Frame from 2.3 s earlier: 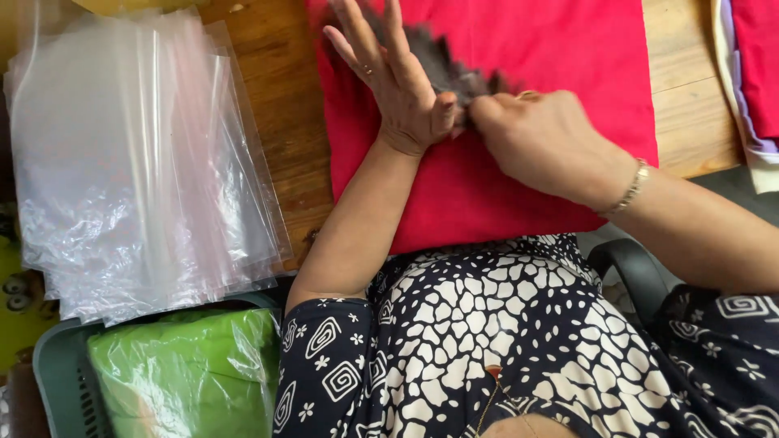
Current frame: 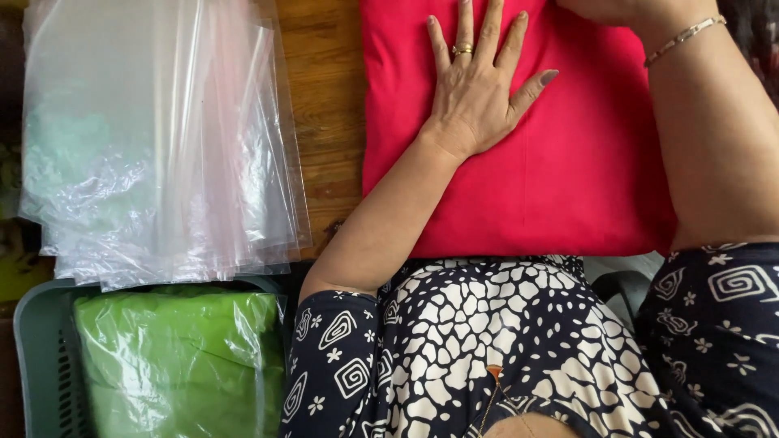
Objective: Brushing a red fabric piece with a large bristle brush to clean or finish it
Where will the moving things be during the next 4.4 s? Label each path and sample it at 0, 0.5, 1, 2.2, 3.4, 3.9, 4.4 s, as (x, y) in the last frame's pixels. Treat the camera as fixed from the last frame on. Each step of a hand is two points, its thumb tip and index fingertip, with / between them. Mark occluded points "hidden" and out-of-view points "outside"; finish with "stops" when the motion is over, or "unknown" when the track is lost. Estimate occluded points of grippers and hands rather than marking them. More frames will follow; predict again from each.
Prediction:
red folded fabric: (517, 97) (519, 95) (533, 80) (532, 121) (523, 112) (520, 125) (516, 138)
left hand: (551, 76)/(524, 13) (559, 100)/(533, 20) (511, 78)/(494, 32) (492, 252)/(492, 216) (481, 71)/(448, 21) (516, 130)/(469, 66) (538, 62)/(519, 17)

